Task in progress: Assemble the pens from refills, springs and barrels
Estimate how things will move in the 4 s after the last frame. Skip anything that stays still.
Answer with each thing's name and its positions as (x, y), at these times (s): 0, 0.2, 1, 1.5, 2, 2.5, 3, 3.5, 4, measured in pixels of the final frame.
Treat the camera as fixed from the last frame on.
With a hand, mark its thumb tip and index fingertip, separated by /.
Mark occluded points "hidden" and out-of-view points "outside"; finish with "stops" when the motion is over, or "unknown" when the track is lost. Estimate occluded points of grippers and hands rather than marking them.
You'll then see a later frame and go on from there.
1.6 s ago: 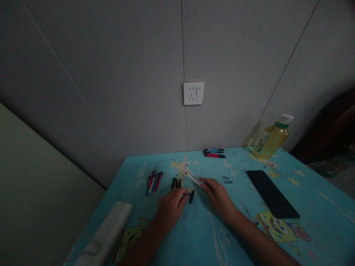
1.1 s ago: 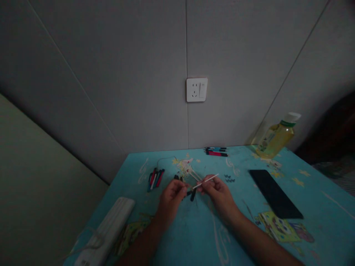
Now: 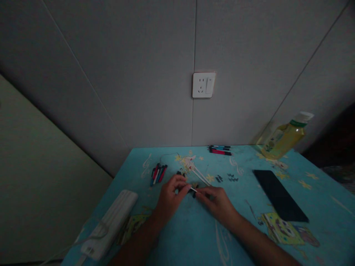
white pen refill: (195, 190) (195, 195) hidden hidden (201, 184) (199, 187) (197, 189) (194, 192) (192, 191)
black pen grip section: (195, 192) (195, 192) (191, 195) (195, 190) (193, 186) (196, 187) (196, 190) (191, 188) (189, 188)
left hand: (189, 186)/(186, 181) (193, 190)/(191, 187) (198, 197)/(195, 191) (194, 192)/(195, 191) (191, 188)/(192, 186) (193, 189)/(192, 186) (193, 188)/(193, 185) (187, 183)/(191, 183) (187, 182)/(190, 184)
right hand: (197, 194)/(194, 196) (196, 198)/(194, 207) (207, 183)/(204, 182) (209, 186)/(205, 187) (207, 186)/(202, 186) (204, 192)/(195, 181) (200, 194)/(196, 179) (197, 195)/(193, 183) (195, 195)/(191, 187)

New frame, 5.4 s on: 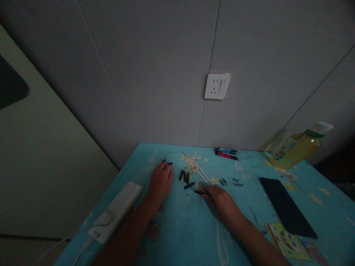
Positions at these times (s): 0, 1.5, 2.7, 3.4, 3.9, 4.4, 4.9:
white pen refill: hidden hidden (212, 201) (216, 193) (218, 189) (214, 186) hidden
black pen grip section: (199, 192) (199, 197) (199, 197) (198, 198) (218, 171) (222, 173) (208, 185)
red pen barrel: hidden (189, 178) (200, 184) (184, 174) (201, 191) (204, 196) (199, 191)
left hand: (174, 170)/(175, 168) (188, 176)/(186, 164) (196, 187)/(193, 185) (186, 176)/(189, 176) (202, 195)/(207, 194) (205, 202)/(209, 203) (199, 193)/(203, 187)
right hand: (204, 196)/(203, 194) (205, 190)/(203, 190) (213, 191)/(207, 183) (206, 202)/(203, 201) (220, 176)/(214, 178) (219, 179)/(215, 179) (205, 189)/(205, 190)

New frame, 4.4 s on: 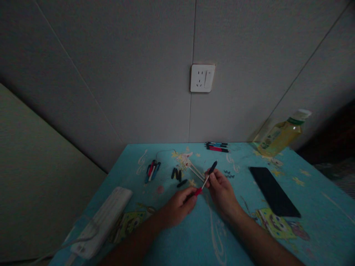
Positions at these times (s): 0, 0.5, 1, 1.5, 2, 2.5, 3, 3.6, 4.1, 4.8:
black pen grip section: (213, 167) (200, 181) (197, 192) (193, 186) (193, 186) (194, 189) (195, 191) (197, 186) (193, 174) (196, 177)
red pen barrel: (196, 193) (191, 188) (189, 193) (185, 186) (188, 187) (188, 188) (189, 190) (188, 186) (183, 177) (185, 179)
left hand: (197, 198)/(202, 198) (192, 190)/(196, 183) (190, 195)/(186, 192) (188, 190)/(185, 188) (187, 189)/(191, 183) (186, 189)/(191, 184) (184, 191)/(191, 187) (184, 190)/(187, 185) (179, 182)/(183, 177) (181, 184)/(184, 177)
right hand: (210, 174)/(206, 174) (197, 186)/(197, 186) (195, 195)/(193, 197) (196, 192)/(194, 183) (197, 190)/(195, 188) (200, 186)/(198, 198) (198, 188)/(197, 201) (202, 183)/(202, 193) (227, 171)/(228, 174) (206, 176)/(203, 173)

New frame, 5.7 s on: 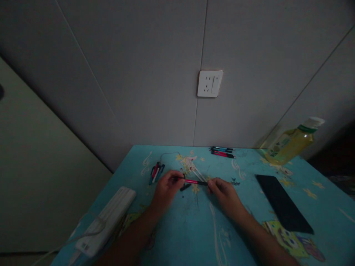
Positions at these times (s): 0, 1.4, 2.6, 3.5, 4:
black pen grip section: (202, 183) (201, 186) (187, 206) (191, 201) (198, 192)
small dark pen tip: (209, 184) hidden (191, 214) hidden hidden
left hand: (184, 180)/(183, 176) (180, 177)/(178, 173) (187, 184)/(182, 166) (185, 182)/(176, 168) (185, 184)/(173, 164)
right hand: (210, 181)/(210, 192) (208, 184)/(207, 200) (200, 193)/(199, 205) (194, 206)/(192, 202) (201, 191)/(200, 193)

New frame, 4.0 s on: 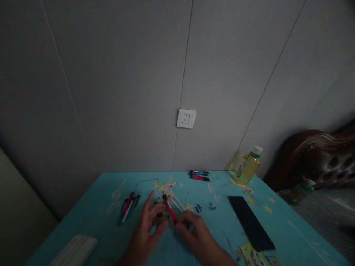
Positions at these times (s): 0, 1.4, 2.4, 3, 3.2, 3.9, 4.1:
black pen grip section: (176, 223) (206, 181) stops
red pen barrel: (170, 209) (198, 179) stops
blue pen barrel: (134, 205) (147, 199) (157, 202) (153, 202) (153, 203) (172, 213) (176, 221)
left hand: (163, 216)/(151, 193) (143, 205)/(144, 205) (158, 208)/(156, 193) (157, 204)/(150, 192) (153, 202)/(147, 194) (167, 214)/(166, 213) (177, 229)/(179, 229)
right hand: (179, 222)/(178, 225) (166, 228)/(165, 225) outside (173, 249)/(173, 256) (174, 238)/(172, 242) (185, 214)/(184, 203) (185, 219)/(183, 204)

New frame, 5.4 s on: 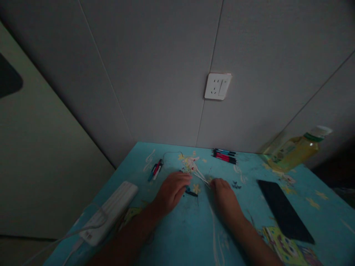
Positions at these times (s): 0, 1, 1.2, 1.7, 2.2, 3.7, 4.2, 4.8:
blue pen barrel: (188, 189) (192, 182) (194, 190) hidden hidden hidden hidden hidden
white pen refill: (202, 178) (202, 182) (200, 191) hidden hidden (192, 189) hidden hidden
black pen grip section: (192, 194) (192, 194) (192, 194) (192, 193) (192, 193) (199, 184) (196, 188) (196, 193)
left hand: (186, 189)/(191, 185) (189, 186)/(194, 180) (191, 192)/(196, 187) (189, 197)/(197, 190) unknown
right hand: (213, 185)/(211, 188) (214, 186)/(206, 181) (204, 192)/(199, 185) (198, 194)/(197, 186) (200, 191)/(198, 185) (204, 185)/(203, 181) (199, 192)/(198, 189) (198, 198)/(196, 192)

